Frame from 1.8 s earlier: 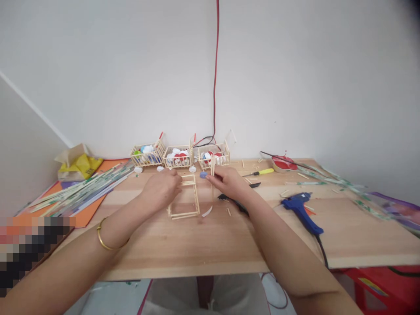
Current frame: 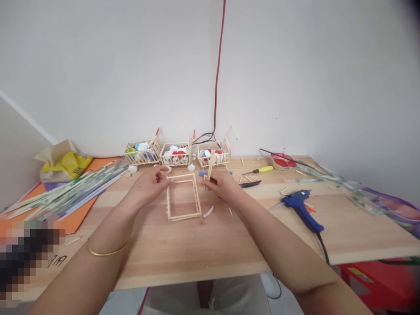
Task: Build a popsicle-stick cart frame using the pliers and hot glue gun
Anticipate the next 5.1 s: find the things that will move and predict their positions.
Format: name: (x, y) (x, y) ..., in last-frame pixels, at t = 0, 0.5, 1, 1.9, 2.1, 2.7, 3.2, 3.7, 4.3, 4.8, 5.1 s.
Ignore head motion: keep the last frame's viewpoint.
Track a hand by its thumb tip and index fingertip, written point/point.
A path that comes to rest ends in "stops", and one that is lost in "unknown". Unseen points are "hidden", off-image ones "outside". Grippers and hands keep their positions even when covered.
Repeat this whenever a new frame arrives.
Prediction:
rectangular wooden stick frame: (183, 197) (172, 190) stops
long wooden stick: (210, 168) (210, 170) (216, 164) (216, 165) (220, 165) (213, 170) (211, 175) (207, 172) (217, 167) (216, 168) (203, 181)
long wooden stick: (212, 168) (212, 170) (218, 166) (218, 166) (222, 167) (216, 170) (215, 177) (211, 202) (209, 205) stops
bunch of short wooden sticks: hidden hidden hidden hidden (208, 191) (207, 190) (207, 193) (204, 191) (213, 187) (212, 188) (203, 205)
short wooden stick: hidden hidden hidden hidden hidden hidden hidden hidden (206, 192) (227, 212) (227, 212)
left hand: (174, 179)/(170, 172) (164, 175)/(162, 175) (187, 184)/(191, 182) (214, 221)/(210, 226) (205, 201)/(206, 195) (211, 208)/(207, 215) (212, 208)/(208, 214) (211, 206)/(206, 212) (212, 206)/(209, 209) (209, 203)/(211, 200) (210, 200)/(213, 203)
right hand: (204, 181)/(210, 186) (202, 183)/(206, 188) (203, 182)/(204, 186) (206, 179)/(207, 183) (210, 182)/(210, 185) (204, 194)/(207, 198) (210, 184)/(209, 185) (208, 197)/(212, 196) (213, 177)/(217, 183) (212, 181)/(218, 187) (200, 192)/(207, 196)

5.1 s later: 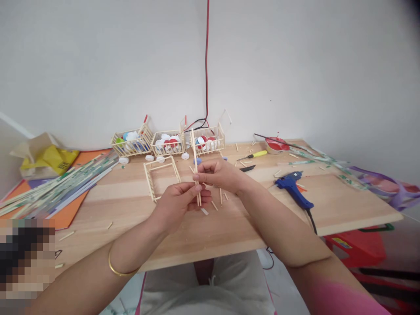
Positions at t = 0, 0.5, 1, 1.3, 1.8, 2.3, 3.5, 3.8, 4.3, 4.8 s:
black cutting pliers: (234, 184) (234, 184) (234, 184) (234, 184) (234, 184) (233, 183) (219, 195) (220, 194) (219, 193) (220, 197)
long wooden stick: (196, 167) (179, 159) (186, 156) (201, 160) (203, 158) (208, 161) (220, 168) (221, 171) (222, 171) (216, 175)
bunch of short wooden sticks: (198, 191) (186, 179) (189, 180) (195, 183) (196, 181) (198, 183) hidden hidden hidden hidden
left hand: (204, 186)/(208, 189) (190, 176)/(194, 177) (195, 178)/(199, 181) (203, 187)/(206, 188) (199, 184)/(203, 190) (201, 185)/(203, 196) (189, 187)/(199, 186) (190, 188)/(200, 188) (193, 190)/(202, 189) (202, 196)/(203, 208)
right hand: (194, 178)/(201, 182) (194, 204)/(185, 158) (193, 192)/(187, 162) (195, 177)/(199, 181) (227, 164)/(225, 164) (238, 198)/(233, 167) (226, 213)/(221, 189) (227, 213)/(222, 191) (224, 207)/(224, 202) (229, 211)/(232, 213)

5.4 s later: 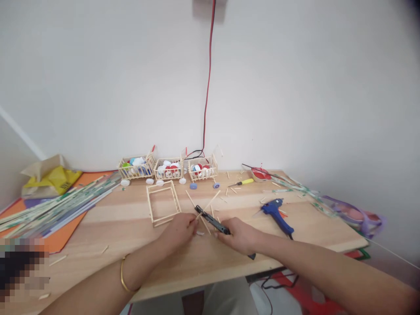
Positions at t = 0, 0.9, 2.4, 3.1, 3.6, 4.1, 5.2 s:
black cutting pliers: (217, 224) (215, 220) (239, 200) stops
bunch of short wooden sticks: hidden hidden (200, 220) (201, 220) (199, 220) (197, 211) (195, 208)
left hand: (197, 217)/(194, 231) (197, 218)/(195, 230) (206, 214)/(206, 221) (203, 215)/(208, 217) (203, 215)/(207, 215) (202, 208)/(203, 206) (201, 205)/(203, 202)
right hand: (218, 232)/(224, 238) (216, 230)/(227, 237) (220, 198)/(219, 194) (207, 207)/(206, 206) (202, 212)/(201, 201) (200, 230)/(193, 190) (196, 228)/(197, 185)

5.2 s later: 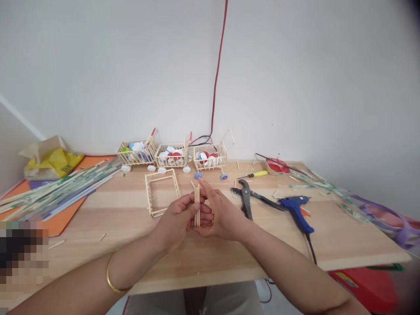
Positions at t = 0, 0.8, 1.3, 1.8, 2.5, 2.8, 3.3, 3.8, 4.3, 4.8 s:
black cutting pliers: (248, 195) (248, 195) (248, 195) (248, 195) (251, 200) (252, 223) (225, 236) (226, 237) (225, 227) (224, 223)
bunch of short wooden sticks: (197, 206) (204, 217) (203, 219) (203, 211) (204, 211) (205, 210) (208, 214) stops
left hand: (204, 204)/(207, 200) (212, 215)/(219, 215) (212, 214)/(215, 215) (210, 211)/(211, 222) (206, 214)/(208, 225) (201, 217)/(207, 217) (200, 222)/(209, 215) (202, 224)/(207, 225) (200, 221)/(206, 220) (201, 219)/(207, 222)
right hand: (198, 228)/(200, 179) (204, 208)/(207, 209) (203, 207)/(207, 208) (214, 206)/(215, 189) (251, 215)/(256, 198) (255, 247)/(250, 215) (237, 266)/(227, 225) (232, 254)/(227, 233) (227, 242)/(235, 234) (227, 237)/(233, 233)

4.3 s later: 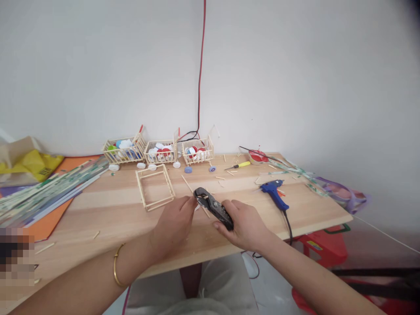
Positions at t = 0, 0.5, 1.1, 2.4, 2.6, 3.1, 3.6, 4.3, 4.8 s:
black cutting pliers: (215, 207) (214, 206) (230, 187) (227, 193) stops
long wooden stick: (195, 195) (195, 195) (195, 195) (192, 185) (190, 185) (192, 184) (211, 198) (204, 207) (204, 207)
bunch of short wooden sticks: (198, 199) (199, 203) (198, 200) (190, 203) (188, 200) (190, 200) (200, 209) stops
left hand: (192, 207)/(198, 206) (193, 207)/(199, 208) (197, 202)/(198, 214) (195, 195)/(197, 192) (192, 193)/(194, 190) (195, 196)/(196, 192) (207, 211)/(217, 210) (201, 220)/(207, 225) (201, 219)/(207, 226)
right hand: (217, 222)/(224, 215) (217, 219)/(222, 216) (226, 195)/(238, 184) (196, 210)/(197, 216) (196, 217)/(198, 215) (194, 220)/(204, 215) (203, 207)/(203, 214) (197, 214)/(198, 220) (198, 214)/(200, 222)

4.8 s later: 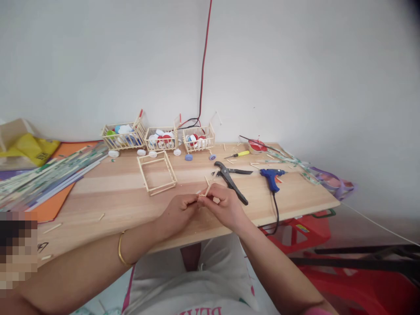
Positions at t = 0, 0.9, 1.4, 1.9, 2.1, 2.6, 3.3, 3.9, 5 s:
black cutting pliers: (230, 179) (228, 179) (230, 188) (212, 197) (212, 198) (211, 200) (211, 194) (228, 175) (229, 179)
long wooden stick: (205, 192) (212, 177) (203, 173) (211, 179) (212, 181) (218, 189) (203, 177) hidden hidden
bunch of short wooden sticks: (199, 195) (199, 190) (193, 188) hidden hidden hidden hidden (190, 198) (190, 195)
left hand: (202, 203)/(207, 210) (199, 196)/(201, 206) (191, 190)/(194, 198) (191, 195)/(197, 197) (191, 197)/(196, 199) (190, 197)/(199, 190) (186, 199)/(193, 198) (197, 190)/(197, 198) (194, 190)/(197, 187)
right hand: (200, 198)/(202, 206) (229, 192)/(234, 168) (239, 207)/(227, 192) (223, 215)/(217, 193) (223, 215)/(217, 196) (217, 216)/(213, 197) (214, 206)/(221, 209) (225, 184)/(234, 169) (201, 206)/(203, 213)

